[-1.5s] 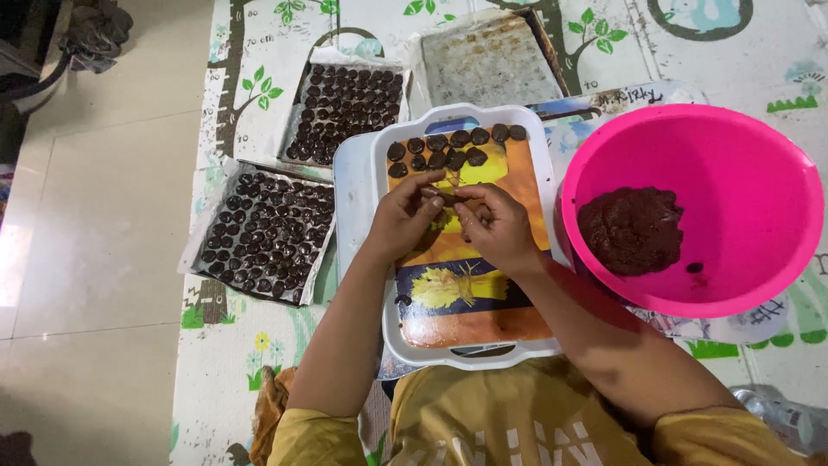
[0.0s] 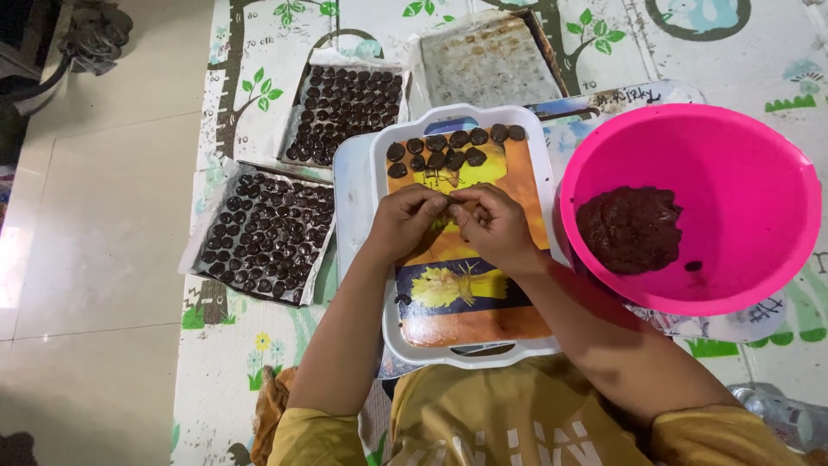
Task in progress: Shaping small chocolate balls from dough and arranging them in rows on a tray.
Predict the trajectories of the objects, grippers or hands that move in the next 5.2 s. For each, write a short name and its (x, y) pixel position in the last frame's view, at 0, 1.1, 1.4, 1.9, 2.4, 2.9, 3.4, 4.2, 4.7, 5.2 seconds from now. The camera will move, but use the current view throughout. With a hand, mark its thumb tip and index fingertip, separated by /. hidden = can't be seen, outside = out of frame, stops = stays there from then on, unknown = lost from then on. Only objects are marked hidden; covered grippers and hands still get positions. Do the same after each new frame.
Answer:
small chocolate dough ball: (450, 199) (448, 201) (453, 202) (452, 194) (454, 198) (451, 204) (450, 194) (448, 199) (477, 178) (486, 172)
left hand: (441, 198)/(449, 199) (447, 211)/(447, 193) (449, 210)/(450, 194) (445, 203)/(449, 188) (448, 206)/(451, 191) (447, 206)/(449, 192) (440, 199)/(447, 188) (440, 198)/(445, 188) (442, 200)/(441, 174) (441, 200)/(442, 178)
right hand: (460, 206)/(455, 195) (455, 206)/(450, 198) (459, 200)/(455, 186) (461, 201)/(460, 193) (462, 201)/(457, 195) (466, 203)/(452, 192) (460, 205)/(459, 192) (453, 213)/(455, 193) (481, 194)/(478, 180) (474, 201)/(480, 183)

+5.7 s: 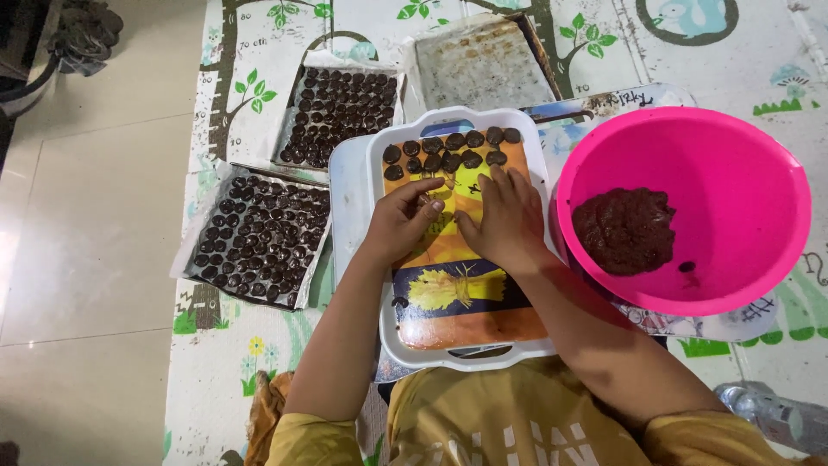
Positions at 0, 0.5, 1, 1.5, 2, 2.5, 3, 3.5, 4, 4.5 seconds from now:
small chocolate dough ball: hidden hidden hidden hidden hidden hidden hidden (679, 234) (657, 250) (682, 216)
left hand: (437, 202)/(440, 181) (439, 202)/(443, 183) (430, 194)/(436, 179) (417, 194)/(422, 181) (412, 200)/(422, 187) stops
right hand: (457, 210)/(480, 177) (459, 202)/(479, 176) (454, 208)/(477, 179) (438, 273)/(446, 240) (644, 267)/(656, 193) (646, 264)/(657, 239) (651, 269)/(658, 245) (660, 241)/(659, 237) (644, 264)/(652, 245) (660, 216)/(648, 204)

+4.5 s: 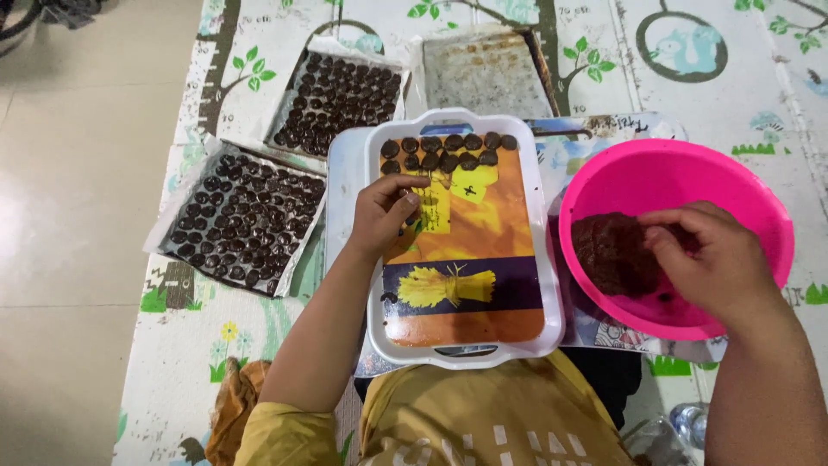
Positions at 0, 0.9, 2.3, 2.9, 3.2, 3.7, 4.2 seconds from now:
small chocolate dough ball: (675, 236) (447, 196) (451, 187) (451, 177) stops
left hand: (415, 193)/(426, 184) (440, 188)/(449, 181) (452, 193)/(451, 173) (450, 191)/(448, 150) (444, 179)/(449, 171) (447, 184)/(452, 177) (448, 190)/(451, 164)
right hand: (655, 233)/(644, 221) (447, 205)/(442, 182) (445, 195)/(456, 176) (458, 186)/(457, 167) (456, 195)/(454, 170) (461, 186)/(460, 162) (460, 182)/(465, 168)

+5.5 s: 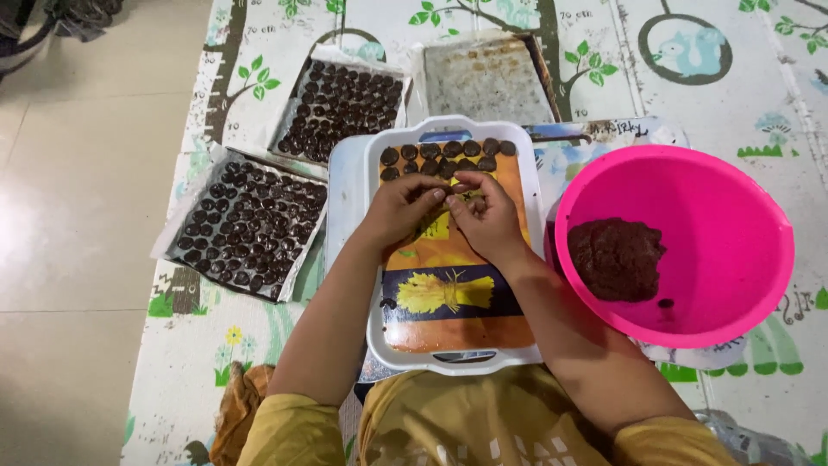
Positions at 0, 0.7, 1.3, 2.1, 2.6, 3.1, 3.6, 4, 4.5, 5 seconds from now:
small chocolate dough ball: (449, 190) (448, 192) (447, 192) (458, 186) (470, 192) (489, 177) (510, 161) stops
left hand: (446, 197)/(450, 187) (442, 191)/(446, 194) (439, 187)/(446, 193) (441, 191)/(443, 170) (442, 191)/(443, 172) (442, 192)/(445, 174) stops
right hand: (454, 199)/(459, 175) (452, 204)/(453, 181) (448, 197)/(447, 184) (467, 188)/(472, 175) (479, 190)/(470, 186) (457, 203)/(499, 158) (457, 200)/(490, 171) (463, 201)/(497, 174) (469, 196)/(505, 177) (461, 205)/(495, 176)

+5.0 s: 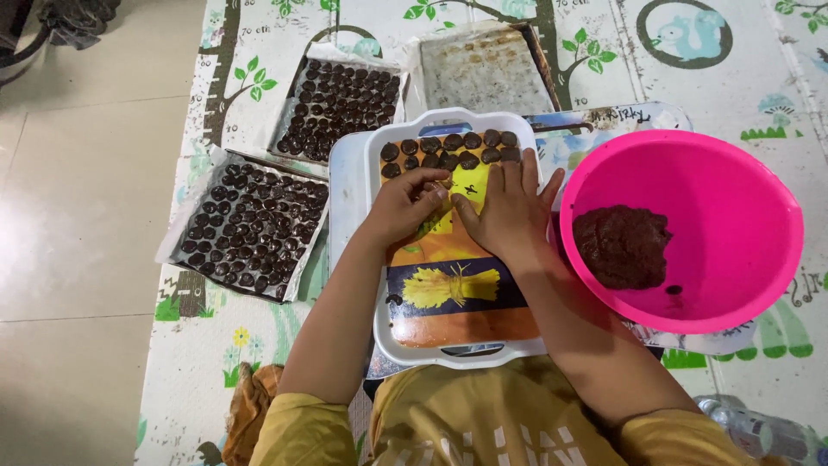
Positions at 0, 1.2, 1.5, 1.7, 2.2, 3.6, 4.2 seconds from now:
small chocolate dough ball: hidden hidden hidden hidden hidden (645, 258) (450, 224)
left hand: (444, 191)/(447, 173) (446, 192)/(449, 175) (446, 190)/(450, 174) (438, 182)/(443, 168) (407, 174)/(420, 168) (404, 176)/(415, 172) (415, 177)/(426, 168)
right hand: (462, 198)/(495, 167) (452, 192)/(477, 173) (453, 194)/(476, 175) (449, 196)/(466, 172) (619, 250)/(638, 214) (637, 267)/(638, 256) (443, 244)/(436, 217)

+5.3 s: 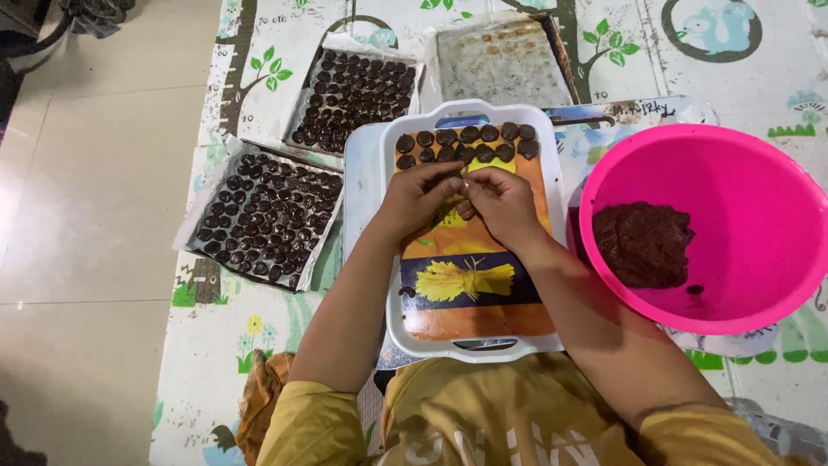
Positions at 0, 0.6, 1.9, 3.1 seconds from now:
right hand: (465, 183)/(464, 182) (467, 178)/(469, 164) stops

